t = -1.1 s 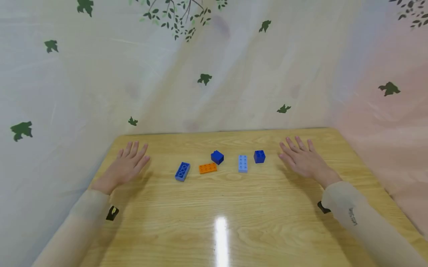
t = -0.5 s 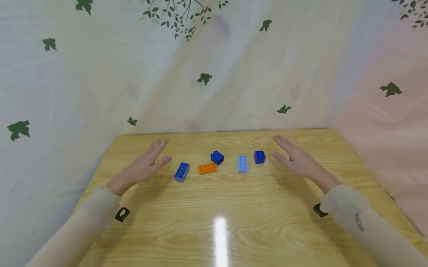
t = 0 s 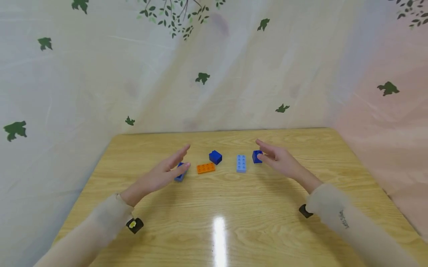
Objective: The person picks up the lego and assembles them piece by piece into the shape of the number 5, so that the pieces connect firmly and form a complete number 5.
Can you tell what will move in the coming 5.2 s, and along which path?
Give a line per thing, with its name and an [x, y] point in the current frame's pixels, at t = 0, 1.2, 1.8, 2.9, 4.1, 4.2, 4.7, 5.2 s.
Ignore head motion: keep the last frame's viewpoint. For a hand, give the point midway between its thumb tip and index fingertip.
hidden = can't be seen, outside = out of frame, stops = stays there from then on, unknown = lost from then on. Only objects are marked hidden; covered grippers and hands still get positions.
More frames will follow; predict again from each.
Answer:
light blue 2x4 lego brick: [241, 163] [241, 163] [241, 170] [234, 185] [228, 189] stops
left hand: [190, 154] [219, 170] [224, 177] [221, 178] [224, 185] stops
right hand: [258, 149] [242, 158] [242, 161] [239, 179] [231, 185] [231, 185] [232, 185] [247, 160]

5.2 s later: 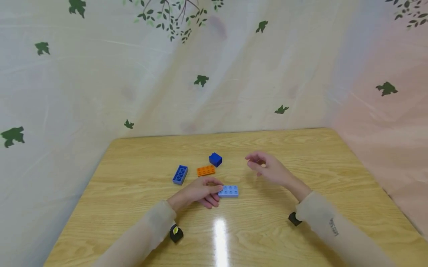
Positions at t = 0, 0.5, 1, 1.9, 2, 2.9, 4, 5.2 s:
dark blue square lego brick: [258, 158] [258, 158] [258, 158] [257, 158] [256, 158] [255, 161] [245, 168] [234, 183]
right hand: [247, 162] [260, 150] [261, 154] [257, 159] [258, 159] [256, 162] [246, 168] [235, 184]

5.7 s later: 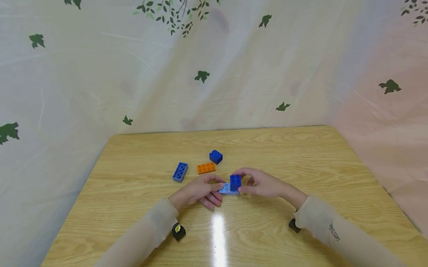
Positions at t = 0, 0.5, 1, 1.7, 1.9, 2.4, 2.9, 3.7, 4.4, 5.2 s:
left hand: [225, 185] [225, 185] [225, 185] [225, 185] [225, 185] [225, 185] [225, 185] [225, 185] [216, 165] [209, 164]

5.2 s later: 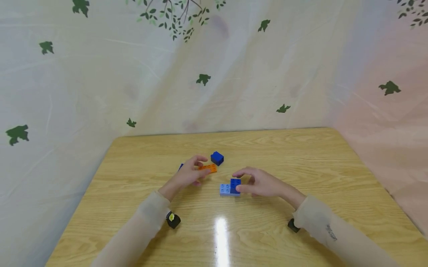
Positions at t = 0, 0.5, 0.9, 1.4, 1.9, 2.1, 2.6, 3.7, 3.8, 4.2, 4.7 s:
orange 2x4 lego plate: [209, 169] [209, 169] [208, 169] [210, 171] [210, 172] [211, 171] [213, 172] [217, 170] [218, 169] [224, 172] [229, 178]
left hand: [210, 165] [210, 168] [210, 169] [211, 172] [211, 174] [211, 173] [212, 173] [215, 171] [216, 170] [221, 174] [226, 180]

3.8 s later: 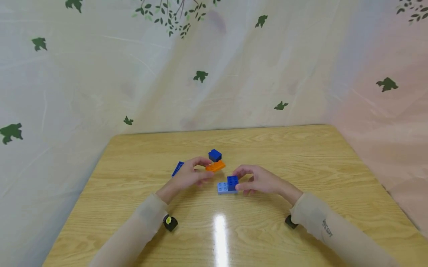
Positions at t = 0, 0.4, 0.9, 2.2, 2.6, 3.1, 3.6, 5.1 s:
orange 2x4 lego plate: [215, 167] [221, 169] [227, 176] [228, 179] stops
left hand: [214, 168] [219, 172] [224, 178] [226, 180] [225, 177] [227, 180] stops

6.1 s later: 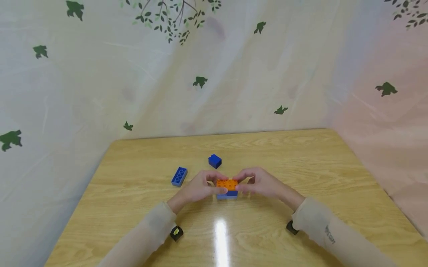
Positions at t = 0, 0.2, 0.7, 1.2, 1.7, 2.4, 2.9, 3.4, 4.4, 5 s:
dark blue square lego brick: [215, 161] [215, 161] [215, 161] [215, 161] [215, 161] [216, 161] [217, 160] [218, 162] [220, 166] [220, 168]
left hand: [229, 185] [229, 185] [229, 185] [228, 182] [218, 159] [216, 160] [218, 161] [220, 162] [220, 166] [220, 167]

